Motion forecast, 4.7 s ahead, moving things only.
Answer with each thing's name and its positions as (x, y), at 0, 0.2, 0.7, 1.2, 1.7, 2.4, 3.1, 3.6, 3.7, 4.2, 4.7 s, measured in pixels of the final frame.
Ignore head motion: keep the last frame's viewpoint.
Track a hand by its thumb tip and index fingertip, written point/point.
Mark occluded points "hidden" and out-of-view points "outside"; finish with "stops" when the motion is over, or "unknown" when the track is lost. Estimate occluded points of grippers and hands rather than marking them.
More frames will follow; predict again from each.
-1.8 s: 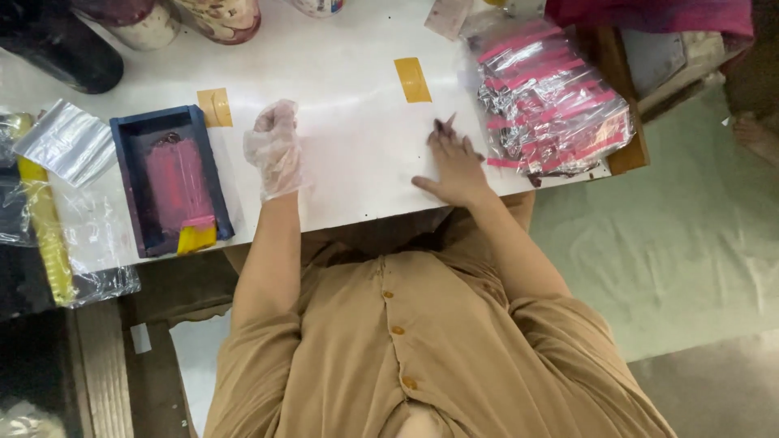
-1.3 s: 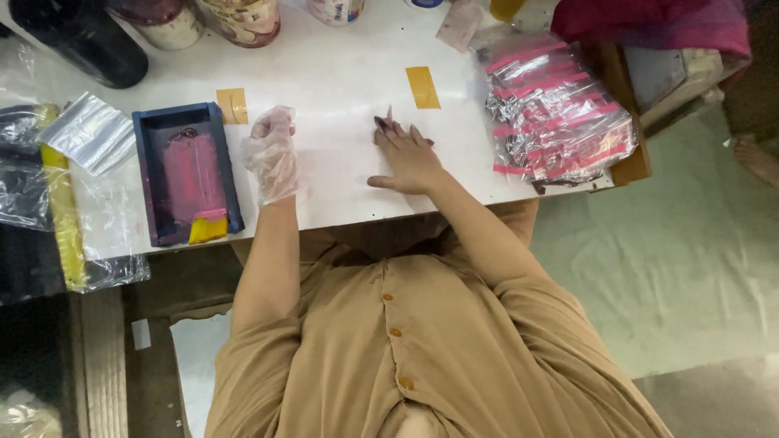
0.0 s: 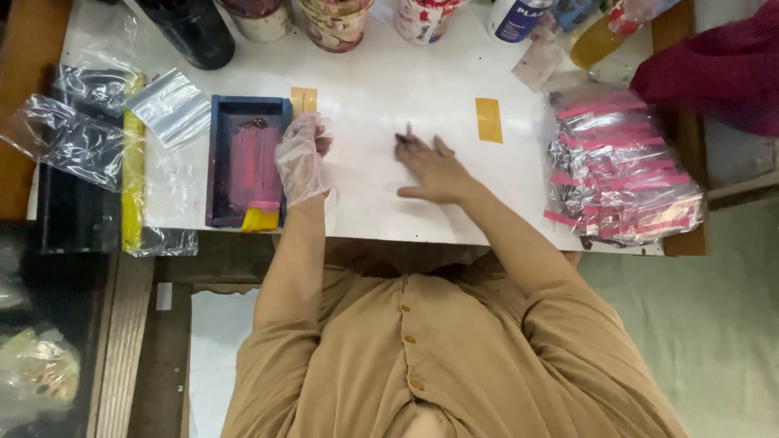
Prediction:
small purple-stained cloth: (405, 140) (441, 73) (323, 161) (506, 156) (500, 73) (429, 96) (434, 124) (436, 127) (437, 125) (449, 126) (450, 133)
left hand: (311, 118)/(320, 123) (306, 119)/(310, 123) (317, 131)/(322, 147) (372, 113)/(373, 123) (395, 85)/(396, 90) (396, 69)/(395, 73) (439, 97)/(433, 104) (450, 107)/(446, 105) (441, 114)/(440, 107) (460, 124)/(456, 117) (467, 131)/(462, 126)
right hand: (391, 194)/(394, 151) (405, 119)/(422, 82) (325, 224)/(320, 182) (466, 196)/(485, 161) (457, 103)/(480, 79) (426, 87)/(421, 76) (437, 106)/(439, 98) (438, 113)/(445, 113) (439, 110)/(447, 113) (443, 101)/(449, 108) (459, 99)/(464, 107)

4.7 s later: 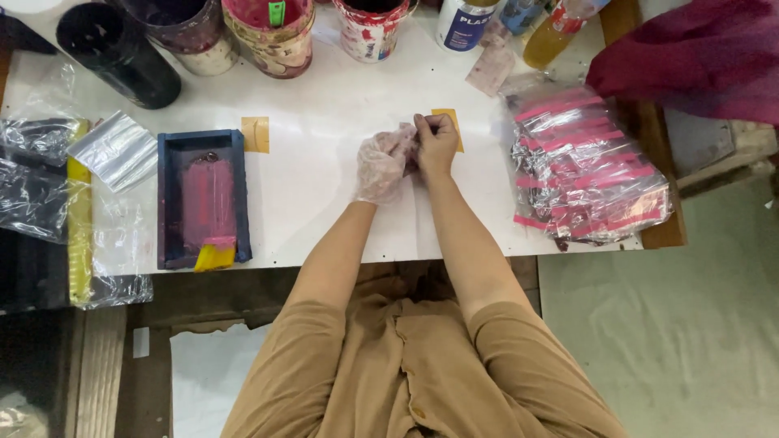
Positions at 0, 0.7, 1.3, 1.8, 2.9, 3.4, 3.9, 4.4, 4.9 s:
small purple-stained cloth: (411, 148) (414, 147) (393, 137) (395, 137) (410, 143) (412, 146) (448, 220) (462, 92) (462, 92)
left hand: (428, 145)/(423, 140) (414, 130)/(420, 144) (383, 122)/(384, 117) (390, 111)/(395, 115) (403, 120)/(398, 108) (395, 117)/(395, 112) (389, 113)/(390, 111) (383, 108)/(386, 108) (342, 112)/(358, 111)
right hand: (415, 114)/(422, 122) (405, 115)/(414, 122) (401, 122)/(404, 121) (385, 134)/(385, 128) (421, 120)/(411, 122) (415, 122)/(411, 121) (434, 213)/(427, 205) (455, 147)/(465, 121) (453, 124)/(454, 112)

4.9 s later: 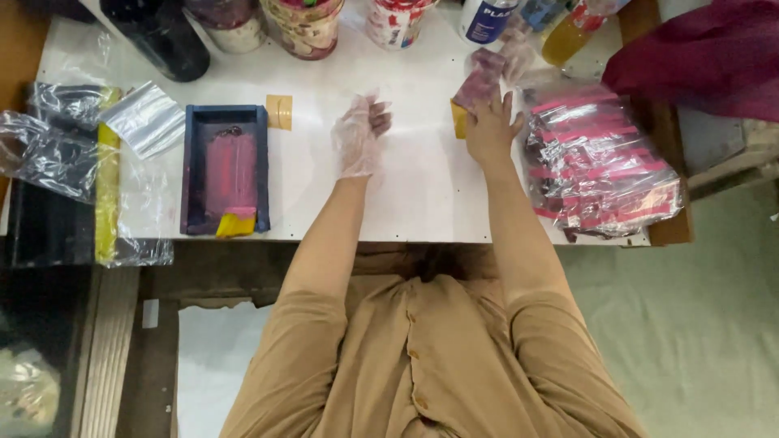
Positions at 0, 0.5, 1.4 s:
left hand: (360, 94)/(376, 95) (321, 116)/(365, 109) (336, 130)/(347, 133)
right hand: (468, 113)/(469, 102) (445, 131)/(443, 110) (404, 111)/(409, 93)

